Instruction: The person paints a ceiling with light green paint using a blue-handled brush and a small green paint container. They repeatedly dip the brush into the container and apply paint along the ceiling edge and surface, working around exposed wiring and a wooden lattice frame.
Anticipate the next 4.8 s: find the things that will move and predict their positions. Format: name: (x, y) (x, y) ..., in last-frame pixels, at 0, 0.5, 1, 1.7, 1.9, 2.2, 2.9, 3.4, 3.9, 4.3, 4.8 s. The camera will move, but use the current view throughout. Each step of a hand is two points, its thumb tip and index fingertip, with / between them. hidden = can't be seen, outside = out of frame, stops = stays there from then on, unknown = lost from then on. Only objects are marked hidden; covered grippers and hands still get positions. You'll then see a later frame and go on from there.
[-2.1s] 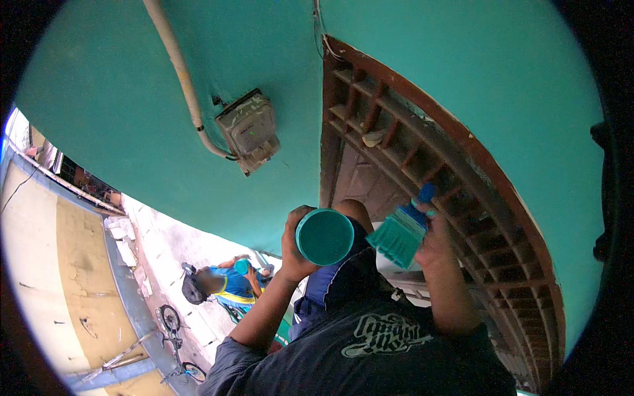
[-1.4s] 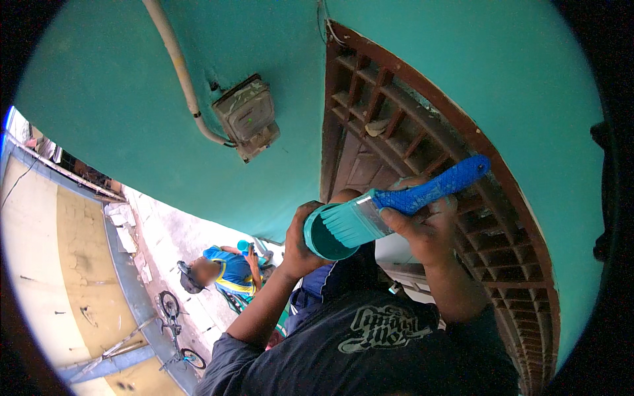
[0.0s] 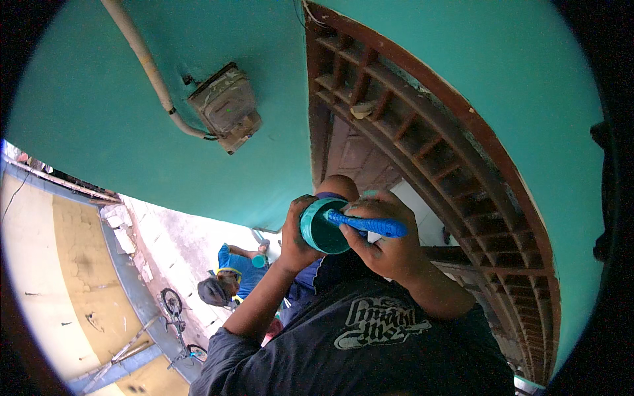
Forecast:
blue-handled paintbrush: (355, 222) (357, 220) (349, 223) (377, 193) (376, 197) (369, 187) (416, 157) (439, 158) (437, 165) (436, 170) (425, 162)
small green paint container: (328, 226) (333, 226) (331, 225) (333, 215) (333, 216) (331, 212) (364, 179) (366, 174) (364, 174) (366, 179) (360, 171)
left hand: (342, 242)/(314, 202) (346, 242)/(320, 200) (343, 236)/(317, 198) (339, 237)/(315, 195) (340, 235)/(315, 198) (345, 229)/(321, 193) (374, 203)/(353, 154) (375, 198)/(356, 149) (368, 199)/(351, 149) (364, 203)/(352, 153) (370, 199)/(345, 155)
right hand: (346, 229)/(350, 212) (344, 225)/(350, 205) (337, 227)/(339, 211) (368, 191)/(369, 195) (371, 197)/(374, 207) (371, 177)/(372, 176) (416, 158)/(416, 149) (435, 158)/(446, 139) (427, 169)/(435, 154) (416, 178)/(418, 167) (429, 160)/(426, 151)

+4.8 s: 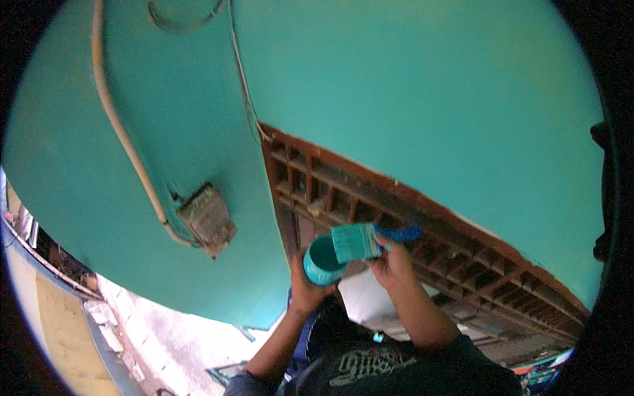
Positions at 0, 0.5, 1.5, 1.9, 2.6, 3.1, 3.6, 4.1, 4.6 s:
blue-handled paintbrush: (374, 239) (363, 85) outside outside outside outside outside hidden outside
small green paint container: (324, 260) (333, 272) (339, 265) (338, 265) (339, 267) (332, 268) stops
left hand: (338, 280)/(309, 251) (342, 286)/(319, 267) (349, 279)/(327, 257) (347, 277)/(326, 257) (347, 280)/(326, 258) stops
right hand: (377, 236)/(373, 230) (371, 83)/(365, 77) outside outside outside outside outside unknown

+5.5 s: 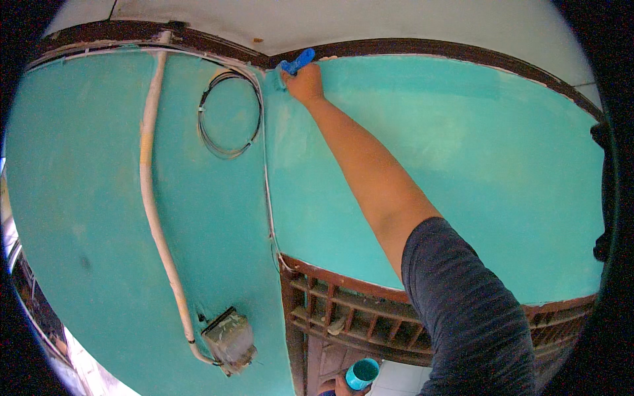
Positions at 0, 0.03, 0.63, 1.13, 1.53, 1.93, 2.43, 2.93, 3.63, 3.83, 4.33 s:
blue-handled paintbrush: (288, 69) (288, 70) (303, 65) (307, 66) (369, 59) (471, 66) (542, 90) (481, 75) (524, 99) (506, 90) (594, 123)
left hand: (371, 383)/(351, 370) (372, 383)/(352, 369) (373, 382)/(350, 367) (371, 381)/(349, 367) (369, 385)/(345, 370) (362, 386)/(339, 370) (368, 385)/(345, 368) (363, 386)/(342, 369) (372, 385)/(352, 367) (362, 386)/(344, 369) (355, 385)/(344, 372)
right hand: (280, 74)/(293, 73) (278, 75)/(292, 74) (290, 72)/(299, 73) (300, 70)/(310, 70) (361, 62)/(372, 65) (462, 64)/(471, 76) (537, 96)/(541, 94) (473, 77)/(479, 80) (525, 105)/(528, 92) (503, 94)/(509, 90) (589, 120)/(594, 131)

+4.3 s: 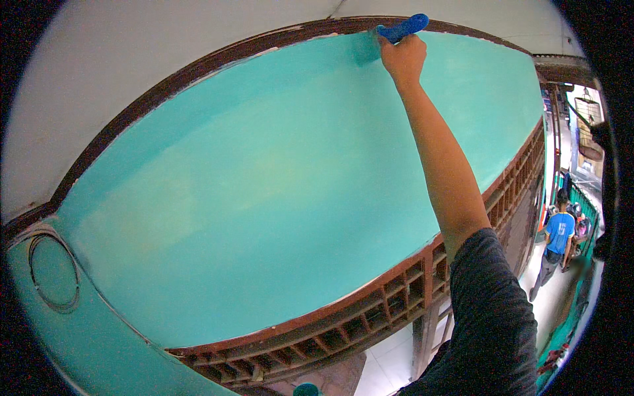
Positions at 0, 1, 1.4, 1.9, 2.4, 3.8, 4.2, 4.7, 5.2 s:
blue-handled paintbrush: (388, 36) (117, 160) (75, 198) (124, 134) (117, 125) (128, 121) (126, 123) (64, 203) (65, 201)
right hand: (377, 38)/(392, 44) (127, 168)/(126, 158) (82, 204)/(82, 195) (122, 147)/(128, 138) (122, 147)/(125, 130) (124, 130)/(132, 110) (131, 139)/(139, 131) (69, 210)/(69, 205) (65, 212)/(70, 207)

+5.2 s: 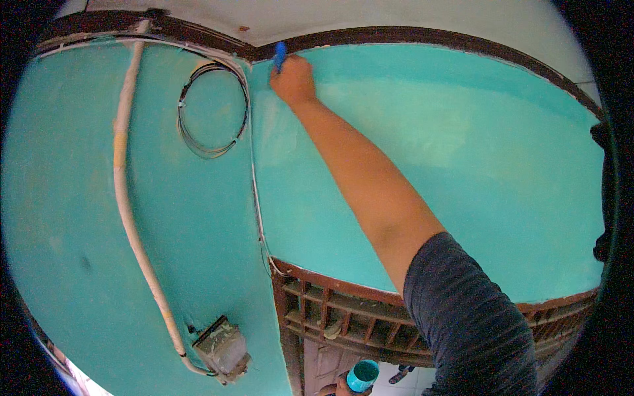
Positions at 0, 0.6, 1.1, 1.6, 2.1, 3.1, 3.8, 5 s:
blue-handled paintbrush: (279, 58) (363, 43) (347, 52) (363, 51) (243, 79) (479, 77) (520, 69) (544, 280)
small green paint container: (363, 375) (362, 377) (365, 375) (367, 374) (361, 374) (342, 378) hidden hidden
left hand: (372, 385)/(352, 371) (372, 386)/(351, 372) (374, 384)/(353, 370) (376, 384)/(356, 369) (371, 385)/(349, 370) (353, 388)/(334, 373) (409, 368)/(405, 352) (399, 373)/(395, 360)
right hand: (272, 68)/(282, 67) (351, 48)/(365, 53) (338, 57)/(353, 59) (353, 62)/(364, 63) (247, 89)/(253, 87) (474, 78)/(482, 89) (517, 93)/(521, 89) (537, 251)/(539, 238)

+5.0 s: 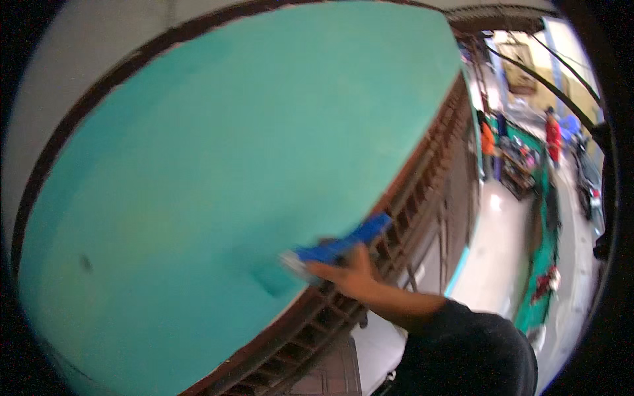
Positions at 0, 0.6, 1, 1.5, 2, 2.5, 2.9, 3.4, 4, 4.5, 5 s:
blue-handled paintbrush: (317, 257) (353, 288) (355, 281) (352, 278) (350, 279) (311, 338) (264, 372) outside outside outside (282, 393)
small green paint container: hidden outside outside (322, 392) (327, 394) outside outside outside outside outside outside
left hand: (320, 380)/(305, 377) (321, 391)/(308, 389) (328, 394)/outside (342, 391)/outside (349, 392)/outside outside outside outside outside outside outside
right hand: (269, 252)/(265, 230) (351, 296)/(357, 272) (358, 287)/(361, 261) (356, 285)/(361, 246) (354, 284)/(354, 253) (313, 338)/(303, 321) (274, 377)/(256, 354) outside outside outside outside

